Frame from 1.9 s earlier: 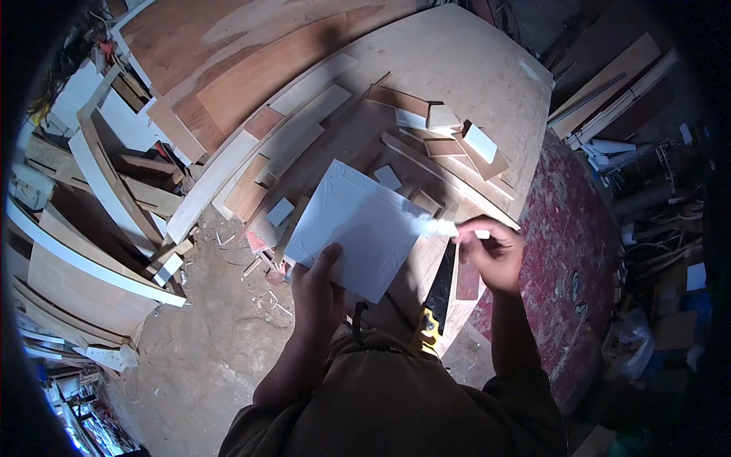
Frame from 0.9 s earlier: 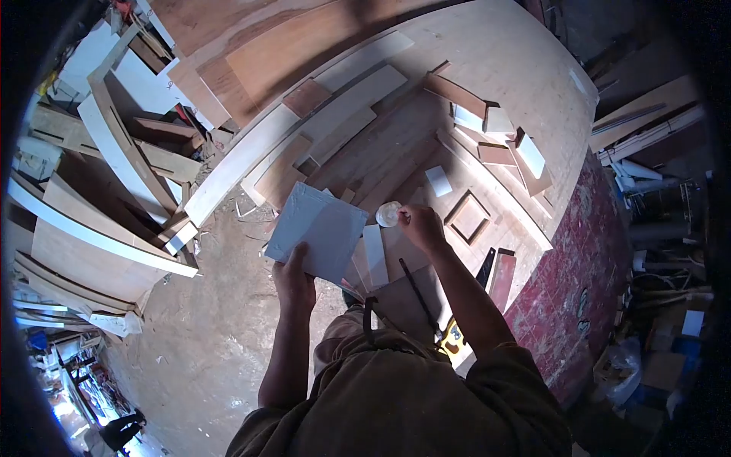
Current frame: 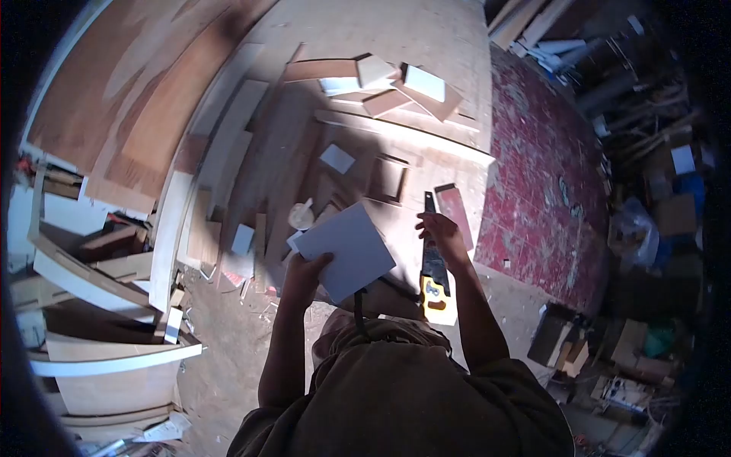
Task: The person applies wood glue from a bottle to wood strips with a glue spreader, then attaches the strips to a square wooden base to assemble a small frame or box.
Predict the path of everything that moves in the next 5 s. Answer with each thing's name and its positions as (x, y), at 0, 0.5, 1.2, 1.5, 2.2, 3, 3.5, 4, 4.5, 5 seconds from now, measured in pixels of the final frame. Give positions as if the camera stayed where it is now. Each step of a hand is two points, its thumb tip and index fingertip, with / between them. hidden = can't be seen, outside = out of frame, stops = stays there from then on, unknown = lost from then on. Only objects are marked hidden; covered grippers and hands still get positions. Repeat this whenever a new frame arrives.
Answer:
white square wooden board: (345, 251) (401, 256) (343, 268) (298, 274) (306, 262) (317, 259) (333, 261) (332, 273) (325, 265) (368, 247)
dark red sanding block: (453, 213) (459, 217) (438, 223) (364, 246) (331, 259) stops
hand saw with yellow handle: (434, 265) (434, 265) (434, 265) (434, 265) (434, 252) (434, 251) (461, 241) (351, 192) (323, 194) (323, 197)
left hand: (329, 255)/(329, 245) (398, 259)/(390, 255) (340, 278)/(330, 270) (290, 288)/(283, 279) (295, 271)/(289, 262) (306, 269)/(301, 260) (323, 270)/(316, 260) (320, 281)/(315, 271) (313, 272)/(310, 266) (358, 248)/(355, 243)
right hand: (426, 219)/(419, 217) (453, 252)/(469, 237) (444, 251)/(456, 232) (391, 264)/(391, 243) (415, 280)/(442, 258) (430, 299)/(446, 283) (450, 292)/(459, 273) (376, 230)/(386, 218) (356, 221)/(359, 211) (400, 203)/(394, 204)

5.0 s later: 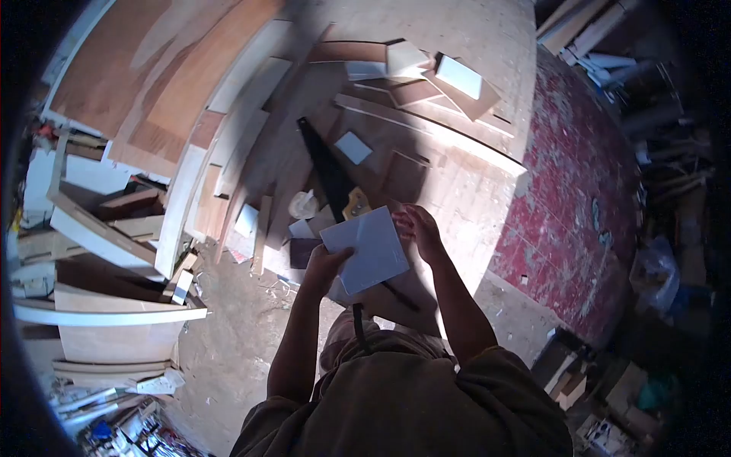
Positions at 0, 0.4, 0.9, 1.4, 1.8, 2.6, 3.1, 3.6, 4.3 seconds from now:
white square wooden board: (364, 249) (435, 238) (462, 230) (461, 219) stops
left hand: (351, 250)/(350, 243) (431, 233)/(427, 228) (462, 212)/(455, 218) (450, 206)/(438, 209) (393, 165)/(389, 163) stops
right hand: (407, 207)/(403, 206) (450, 237)/(466, 220) (470, 233)/(489, 222) (474, 222)/(498, 211) (445, 206)/(445, 202) (420, 183)/(426, 183) stops

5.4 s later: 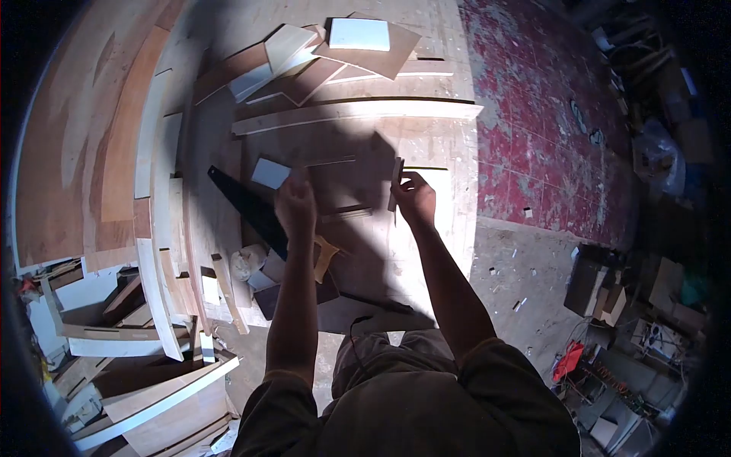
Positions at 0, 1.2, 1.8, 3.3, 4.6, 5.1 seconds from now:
short wood strip: (395, 184) (450, 201) stops
left hand: (300, 182)/(291, 177) (384, 230)/(381, 222) (382, 230)/(380, 223) (382, 230)/(380, 222) (382, 226)/(379, 218) (351, 221)/(349, 208)
right hand: (393, 184)/(401, 176) (449, 200)/(457, 200) (448, 199)/(455, 198) (446, 198)/(453, 199) (475, 216)/(482, 214) (493, 257)/(495, 256)

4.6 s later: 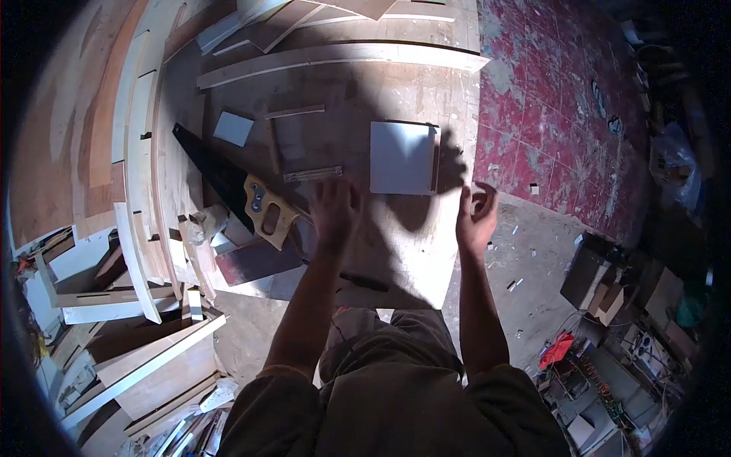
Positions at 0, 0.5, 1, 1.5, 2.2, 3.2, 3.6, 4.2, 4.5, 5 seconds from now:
short wood strip: (313, 174) (318, 174) (354, 160) (399, 132) (409, 134) stops
left hand: (351, 188)/(347, 179) (317, 180)/(315, 166) (356, 168)/(357, 157) (401, 138)/(406, 129) (409, 139)/(414, 130) stops
right hand: (466, 187)/(477, 185) (484, 240)/(487, 239) (479, 250)/(481, 248) (476, 255)/(473, 253) (479, 247)/(478, 246) (471, 208)/(473, 200) (439, 173)/(451, 162) (436, 172)/(445, 159) stops

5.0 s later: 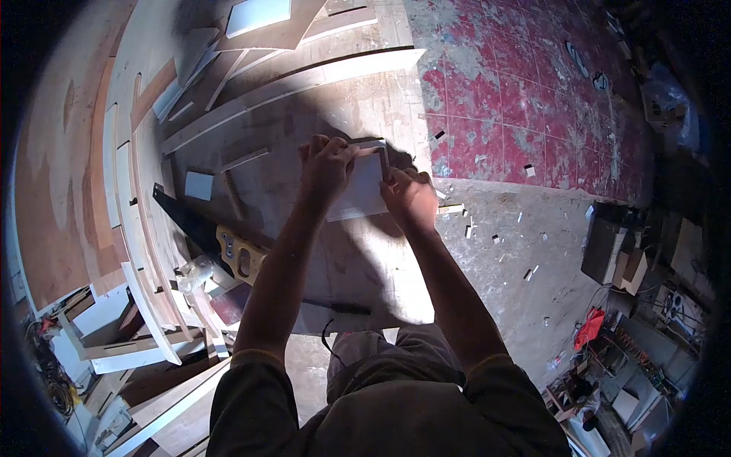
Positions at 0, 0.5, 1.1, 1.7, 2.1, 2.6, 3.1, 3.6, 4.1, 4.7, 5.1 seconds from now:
left hand: (353, 158)/(355, 148) (354, 158)/(356, 147) (354, 157)/(355, 149) (356, 157)/(355, 149) (356, 156)/(357, 149) (312, 150)/(297, 130) (230, 197)/(223, 190) (220, 192)/(209, 189) (317, 174)/(315, 156) (362, 154)/(361, 150) (364, 150)/(364, 148)
right hand: (386, 186)/(391, 172) (385, 186)/(390, 172) (387, 186)/(391, 170) (387, 185)/(390, 172) (386, 186)/(390, 171) (396, 177)/(405, 162) (374, 223)/(375, 212) (366, 269)/(367, 262) (383, 196)/(396, 184) (386, 186)/(392, 172) (390, 185)/(395, 169)

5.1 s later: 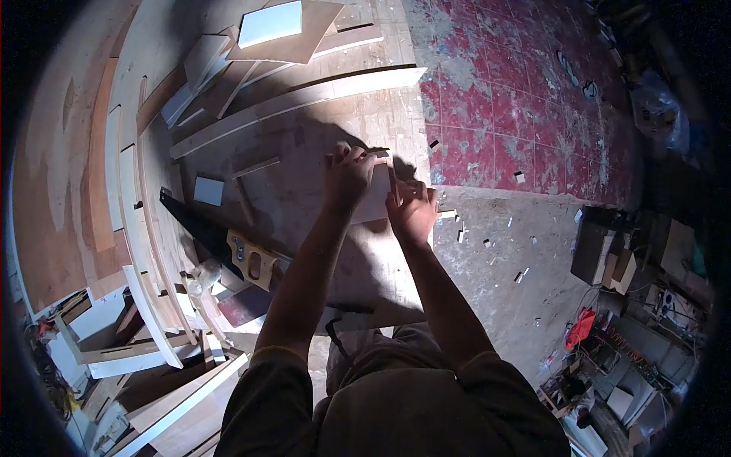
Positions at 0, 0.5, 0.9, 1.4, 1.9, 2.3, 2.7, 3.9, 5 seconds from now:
left hand: (372, 162)/(372, 160) (373, 163)/(370, 162) (372, 164)/(372, 159) (369, 163)/(373, 161) (374, 165)/(373, 155) (291, 171)/(286, 159) (325, 175)/(320, 160) (347, 171)/(344, 164) (356, 172)/(356, 153)
right hand: (395, 194)/(399, 179) (393, 195)/(398, 180) (394, 195)/(398, 177) (395, 196)/(396, 178) (392, 195)/(400, 180) (393, 190)/(404, 177) (391, 194)/(402, 183) (395, 194)/(402, 186) (414, 190)/(416, 187)

